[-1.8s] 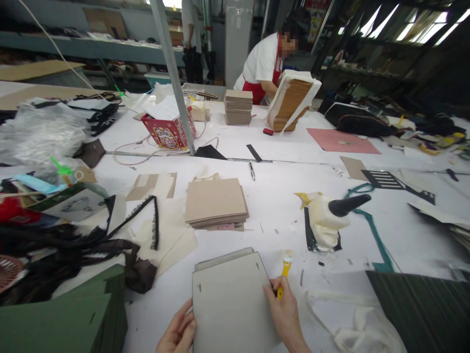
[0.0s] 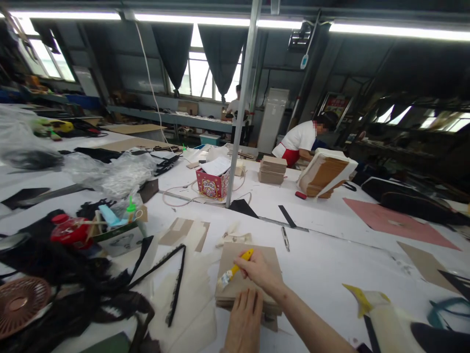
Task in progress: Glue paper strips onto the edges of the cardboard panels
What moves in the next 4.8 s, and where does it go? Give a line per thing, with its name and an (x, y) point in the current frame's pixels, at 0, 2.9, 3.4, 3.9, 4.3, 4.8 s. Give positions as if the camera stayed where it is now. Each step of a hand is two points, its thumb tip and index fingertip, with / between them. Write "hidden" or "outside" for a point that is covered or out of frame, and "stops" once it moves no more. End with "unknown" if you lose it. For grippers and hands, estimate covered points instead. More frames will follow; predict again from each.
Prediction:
yellow glue brush: (236, 267) outside outside outside outside outside
brown cardboard panel: (248, 271) outside outside outside stops
right hand: (237, 257)/(238, 264) outside outside outside outside outside

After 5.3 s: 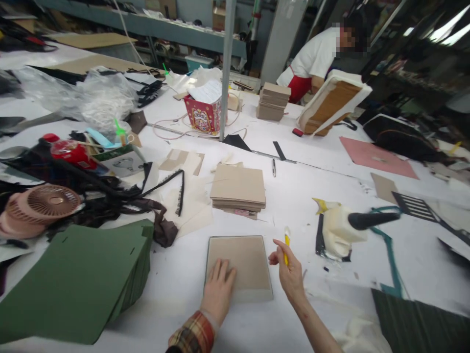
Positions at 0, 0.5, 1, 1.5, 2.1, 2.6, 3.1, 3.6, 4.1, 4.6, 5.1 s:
yellow glue brush: (286, 249) (296, 274) (286, 259) (229, 242) (276, 245) (276, 242) (249, 229) (248, 242) (279, 238) (273, 231) (273, 231)
white paper strip: hidden hidden hidden hidden hidden hidden (201, 231) (225, 256) (239, 249) (239, 241) (238, 240)
left hand: (224, 287)/(234, 268) (230, 283)/(238, 269) (226, 287)/(237, 270) (231, 289)/(236, 270) (205, 220)/(200, 222) (202, 219)/(198, 224) (196, 227)/(200, 227) (224, 266)/(228, 245) (221, 245)/(214, 253) (219, 238)/(213, 245) (218, 238)/(213, 245)
right hand: (277, 250)/(272, 243) (293, 275)/(290, 264) (281, 262)/(277, 250) (230, 243)/(224, 245) (269, 245)/(266, 241) (273, 246)/(270, 240) (232, 244)/(234, 234) (233, 259)/(235, 263) (266, 244)/(267, 247) (262, 240)/(261, 238) (262, 239)/(261, 238)

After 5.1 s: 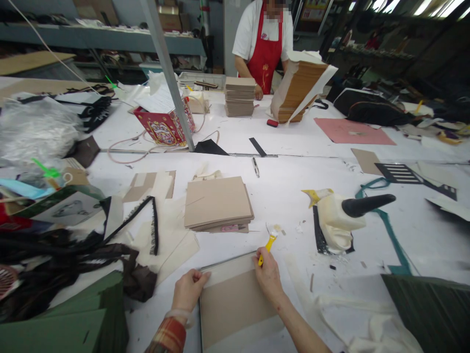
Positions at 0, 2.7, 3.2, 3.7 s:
yellow glue brush: (268, 245) (310, 329) (307, 320) (303, 326)
white paper strip: (231, 269) (231, 284) (231, 284) hidden
right hand: (257, 259)/(256, 258) (291, 335)/(292, 334) (287, 333)/(290, 337) (280, 325)/(292, 328)

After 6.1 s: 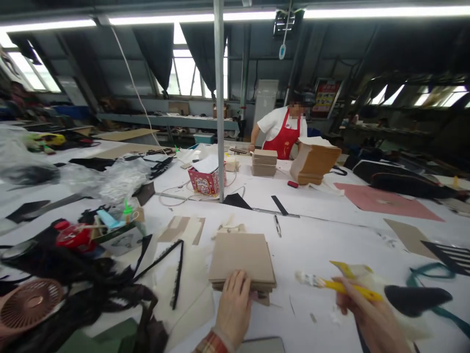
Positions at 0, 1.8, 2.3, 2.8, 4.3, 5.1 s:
yellow glue brush: (336, 285) (232, 230) (263, 235) (335, 296) outside outside
brown cardboard panel: (242, 257) (242, 257) (242, 257) (240, 259) outside outside
left hand: (246, 300)/(252, 280) (247, 285)/(247, 274) (246, 282)/(249, 270) (243, 279)/(249, 278) outside unknown
right hand: (330, 273)/(321, 270) (236, 221)/(235, 227) (263, 238)/(261, 242) (347, 294)/(333, 291) outside outside

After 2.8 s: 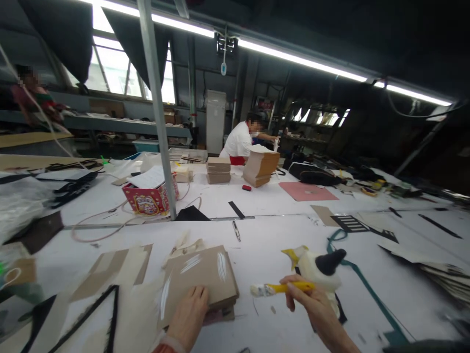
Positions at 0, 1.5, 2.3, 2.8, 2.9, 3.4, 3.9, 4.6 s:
yellow glue brush: (283, 288) outside outside outside stops
brown cardboard panel: (198, 281) outside outside outside outside outside outside outside
left hand: (202, 305)/(209, 300) outside unknown
right hand: (290, 283)/(282, 284) outside outside outside outside outside outside outside

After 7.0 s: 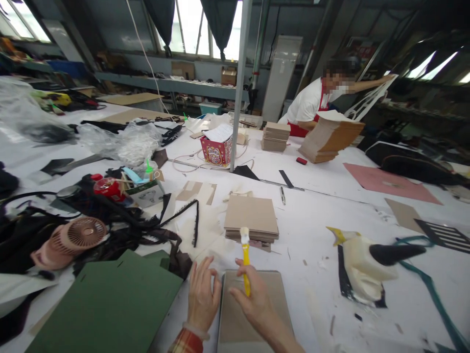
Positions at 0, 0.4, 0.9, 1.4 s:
yellow glue brush: (246, 261) (257, 283) (296, 282) (290, 271)
white paper strip: (218, 270) (241, 295) (256, 293) (255, 277)
left hand: (216, 280)/(219, 276) (239, 302)/(240, 279) (237, 288)/(231, 293) (236, 271)/(231, 270)
right hand: (238, 289)/(238, 281) (253, 308)/(251, 313) (288, 290)/(289, 294) (283, 280)/(281, 279)

